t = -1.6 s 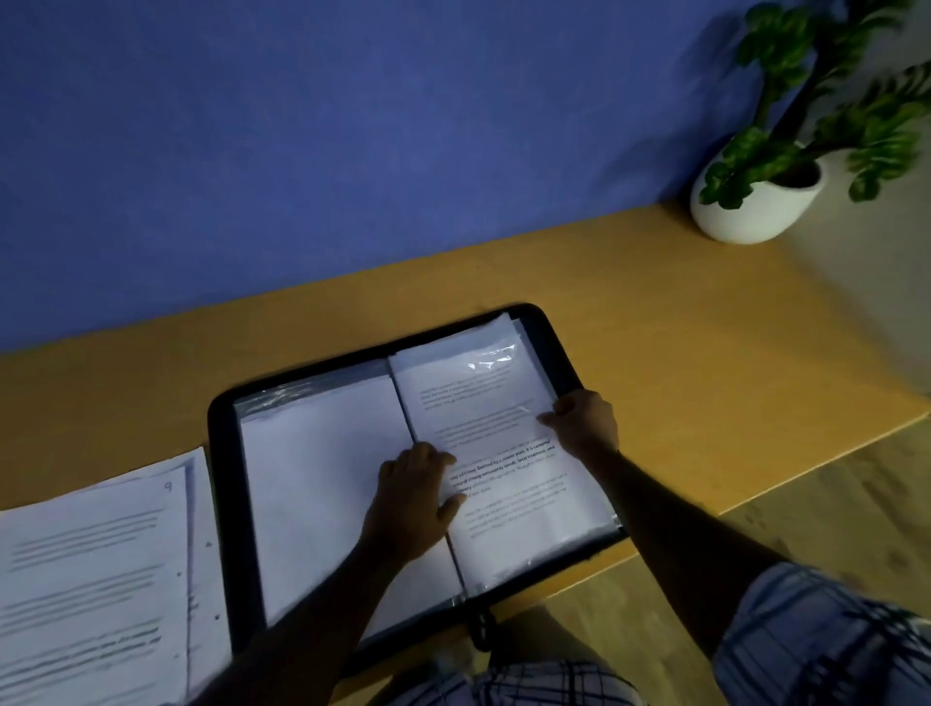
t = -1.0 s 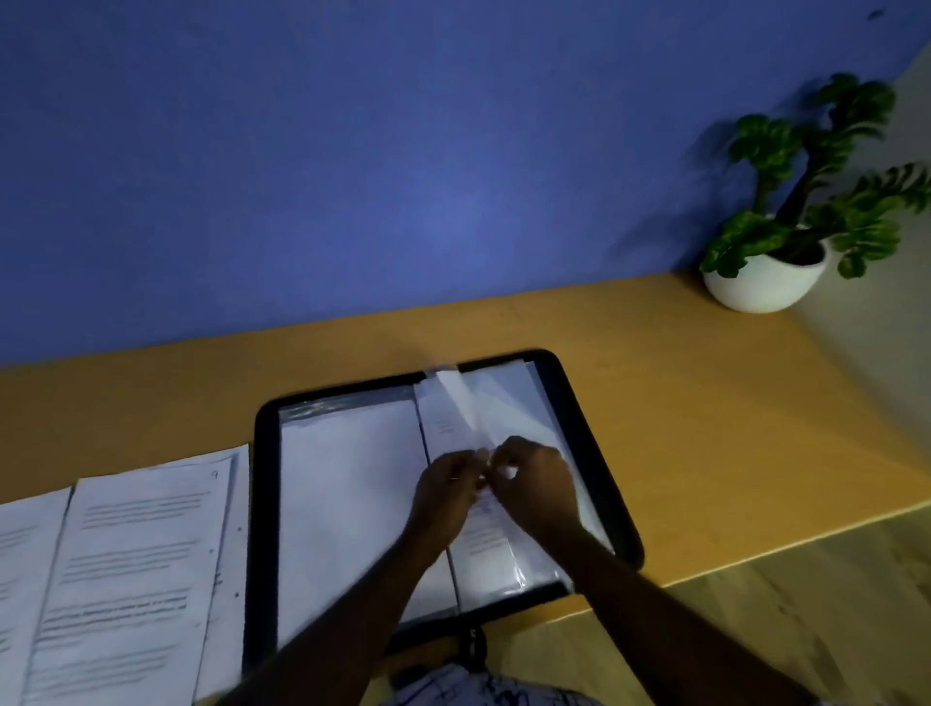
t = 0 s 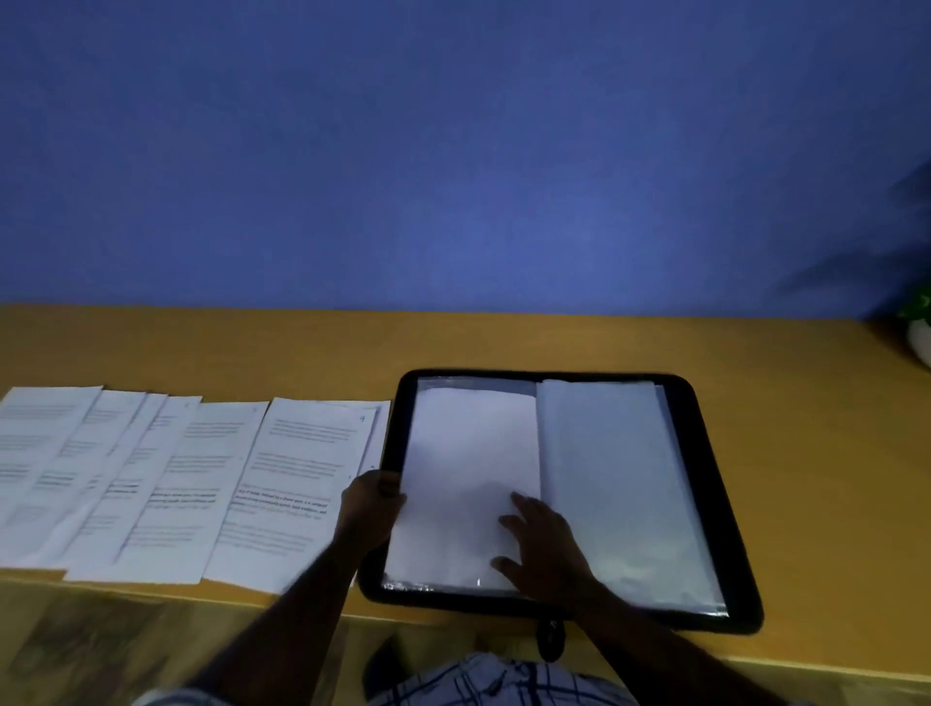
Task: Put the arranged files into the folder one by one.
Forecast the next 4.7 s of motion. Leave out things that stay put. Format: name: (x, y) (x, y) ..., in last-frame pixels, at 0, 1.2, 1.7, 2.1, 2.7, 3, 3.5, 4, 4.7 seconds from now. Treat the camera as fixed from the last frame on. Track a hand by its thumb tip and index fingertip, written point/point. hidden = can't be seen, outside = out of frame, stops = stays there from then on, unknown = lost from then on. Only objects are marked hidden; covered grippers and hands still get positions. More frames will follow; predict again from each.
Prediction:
clear plastic sleeve with printed page: (465, 488) (453, 508) stops
printed sheet numbered 4: (26, 459) (26, 459) (26, 459) (26, 459) (20, 471) (59, 468) (177, 464) (282, 474) (421, 488)
left hand: (403, 500)/(398, 481) (160, 487)/(161, 464) (50, 479)/(38, 457) (41, 477)/(27, 462) (30, 472)/(28, 476) (60, 482)/(62, 478) (98, 439)/(104, 423) (201, 457)/(212, 445) (357, 467)/(369, 456)
right hand: (492, 559)/(502, 529) (218, 494)/(234, 479) (105, 477)/(126, 464) (34, 457)/(67, 446) (33, 448)/(47, 462) (69, 455)/(77, 443) (166, 466)/(171, 453) (287, 482)/(299, 477) (457, 499)/(471, 497)

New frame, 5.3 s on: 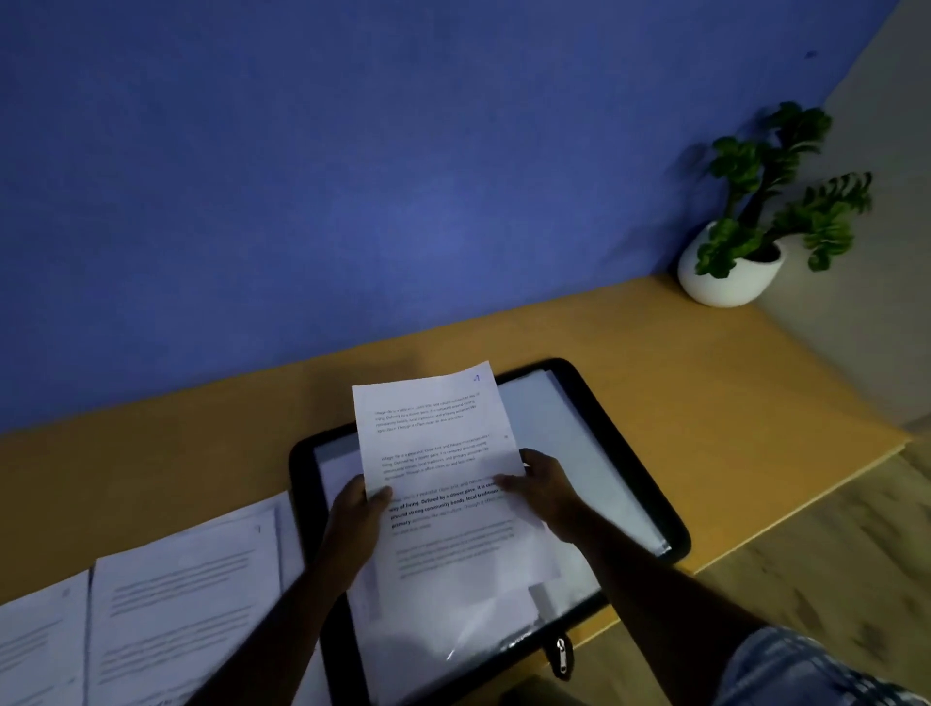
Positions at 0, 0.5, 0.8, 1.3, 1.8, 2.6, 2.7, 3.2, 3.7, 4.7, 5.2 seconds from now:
printed sheet numbered 4: (444, 488) (520, 412) (542, 363) (523, 282) (472, 279) (482, 318) (483, 321) (482, 323) (480, 311) (495, 320) (495, 282)
clear plastic sleeve: (582, 466) (582, 466) (582, 466) (562, 478) (559, 467) stops
left hand: (387, 492)/(393, 476) (421, 461)/(426, 453) (499, 445)/(490, 407) (486, 435)/(486, 425) (493, 419)/(497, 419) (505, 402)/(495, 375) (468, 381)/(451, 357) (449, 380)/(430, 368) (427, 363)/(419, 358) (492, 414)/(473, 403) (488, 415)/(486, 405)
right hand: (494, 480)/(499, 468) (557, 404)/(544, 401) (572, 361)/(559, 357) (552, 316)/(548, 301) (504, 314)/(500, 303) (516, 343)/(510, 329) (514, 338)/(509, 325) (515, 335)/(506, 320) (507, 341)/(495, 327) (526, 336)/(513, 322) (526, 309)/(512, 297)

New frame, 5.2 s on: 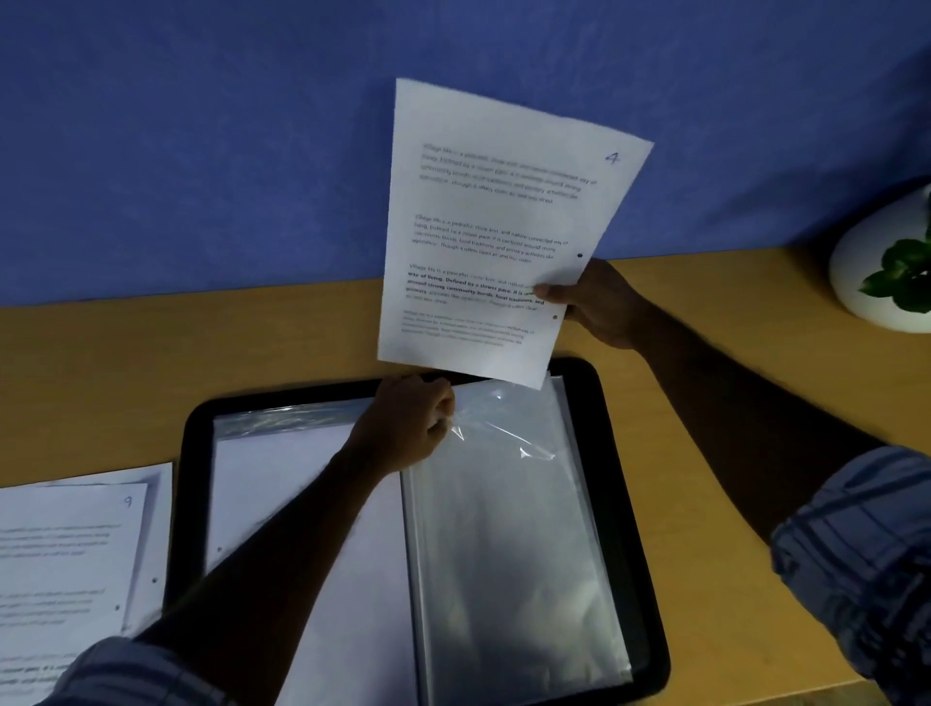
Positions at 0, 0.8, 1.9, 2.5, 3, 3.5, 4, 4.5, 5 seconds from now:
printed sheet numbered 4: (492, 242) (478, 268) (473, 291) (477, 292) (488, 291) (487, 293) (466, 311) (460, 316) (460, 319)
left hand: (447, 426)/(445, 414) (487, 429)/(486, 407) (419, 396)/(432, 366) (388, 383)/(400, 372) (419, 402)/(421, 394) (410, 396)/(414, 393) (412, 398)/(408, 387) (533, 486)/(506, 429) (588, 506)/(557, 432)
right hand: (535, 291)/(526, 262) (517, 319)/(510, 297) (519, 320)/(505, 297) (523, 317)/(505, 293) (535, 316)/(515, 291) (534, 318)/(513, 291) (518, 327)/(503, 305) (514, 322)/(513, 310) (515, 342)/(514, 322)

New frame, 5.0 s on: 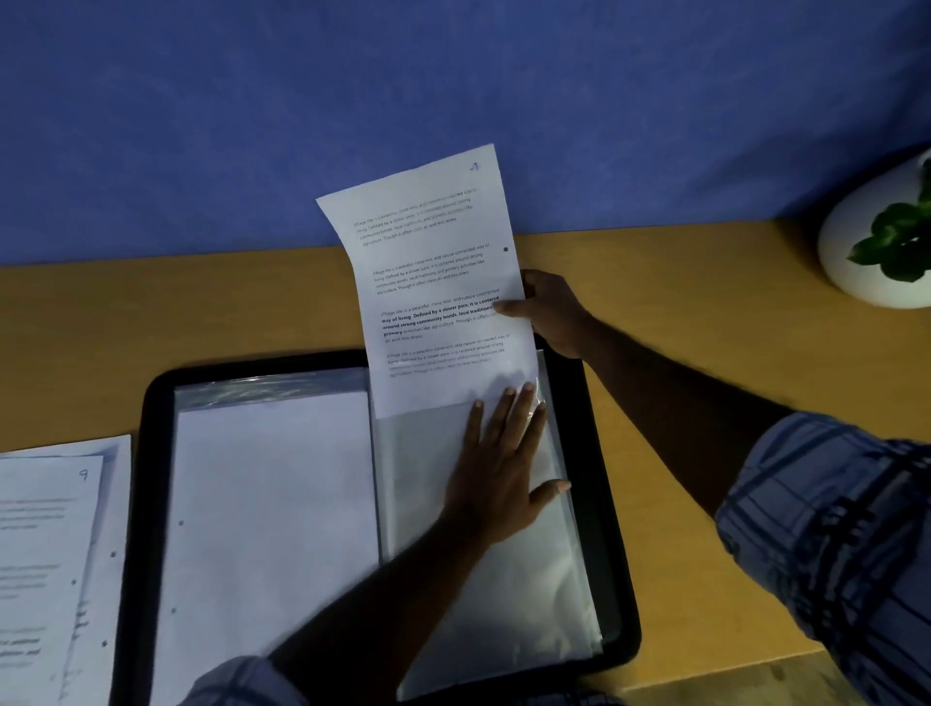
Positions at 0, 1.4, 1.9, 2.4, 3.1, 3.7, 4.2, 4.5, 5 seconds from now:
printed sheet numbered 4: (436, 288) (453, 375) (458, 400) (465, 444) (469, 489) (472, 528) (473, 521) (473, 521) (463, 528)
left hand: (564, 479)/(535, 405) (500, 462)/(454, 400) (370, 317)/(359, 286) (386, 332)/(379, 321) (406, 374)/(394, 361) (430, 382)/(425, 360) (418, 457)/(406, 421) (405, 563)/(400, 518) (394, 606)/(403, 536)
right hand: (494, 312)/(493, 292) (505, 320)/(506, 312) (515, 302)/(516, 300) (513, 318)/(514, 309) (512, 352)/(506, 351) (510, 384)/(510, 377) (540, 411)/(552, 379) (529, 490)/(572, 476) (550, 528)/(569, 525)

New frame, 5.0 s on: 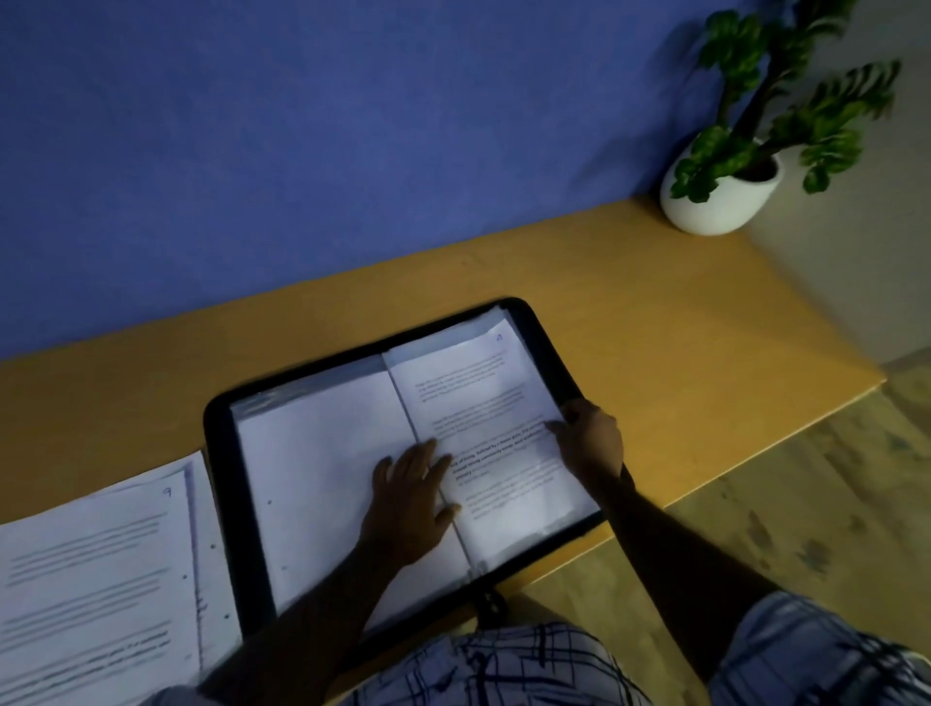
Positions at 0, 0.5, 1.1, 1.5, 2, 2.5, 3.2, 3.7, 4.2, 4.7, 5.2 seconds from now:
printed sheet numbered 4: (487, 444) (431, 430) (422, 476) (351, 511) (354, 509) (338, 494) stops
clear plastic sleeve: (489, 440) (431, 427) (421, 472) (350, 506) (352, 503) (336, 487) stops
left hand: (454, 514)/(444, 468) (466, 438)/(468, 466) (400, 460)/(403, 480) (275, 519)/(276, 526) (262, 545)/(247, 523) (351, 548)/(332, 492) (308, 557)/(289, 507) outside outside outside outside
right hand: (549, 423)/(561, 419) (464, 485)/(460, 464) (510, 445)/(522, 421) (506, 456)/(525, 421) (553, 434)/(551, 400) (479, 462)/(501, 419) (423, 458)/(445, 411) (85, 618)/(111, 541) outside outside outside

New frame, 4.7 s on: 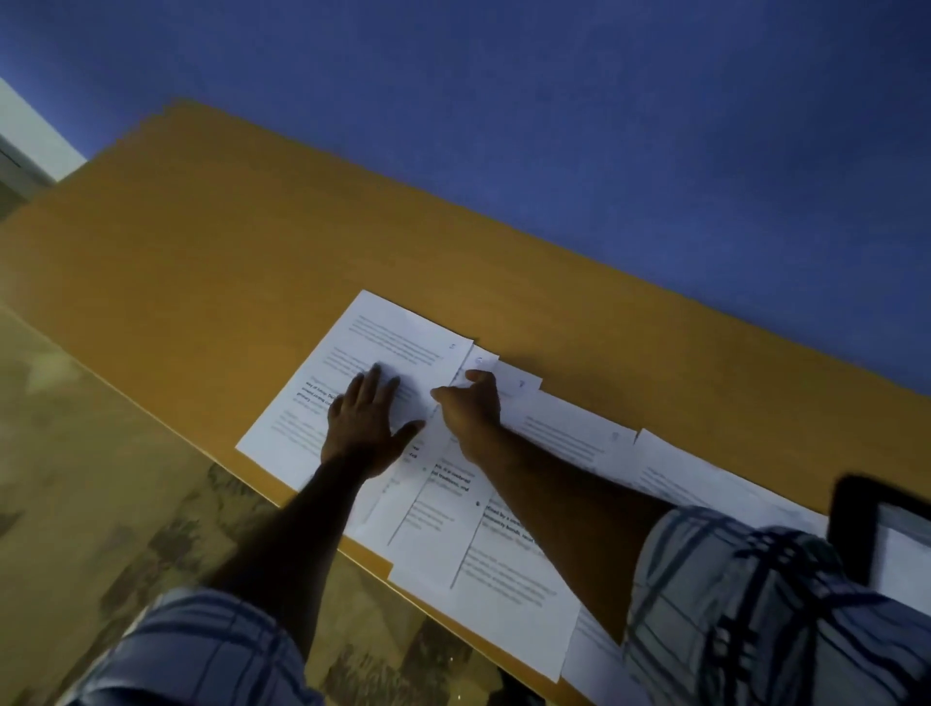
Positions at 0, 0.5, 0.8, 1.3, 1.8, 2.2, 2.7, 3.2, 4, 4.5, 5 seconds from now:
printed sheet numbered 5: (354, 393) (358, 394) (447, 401) (683, 520) outside outside outside outside outside outside outside
left hand: (422, 419)/(394, 374) (423, 411)/(395, 365) (433, 401)/(400, 359) (595, 453)/(601, 450) (909, 640)/(915, 640) outside outside outside outside outside outside
right hand: (433, 387)/(464, 375) (433, 388)/(437, 391) (502, 396)/(501, 394) (798, 509)/(787, 505) outside outside outside outside outside outside outside

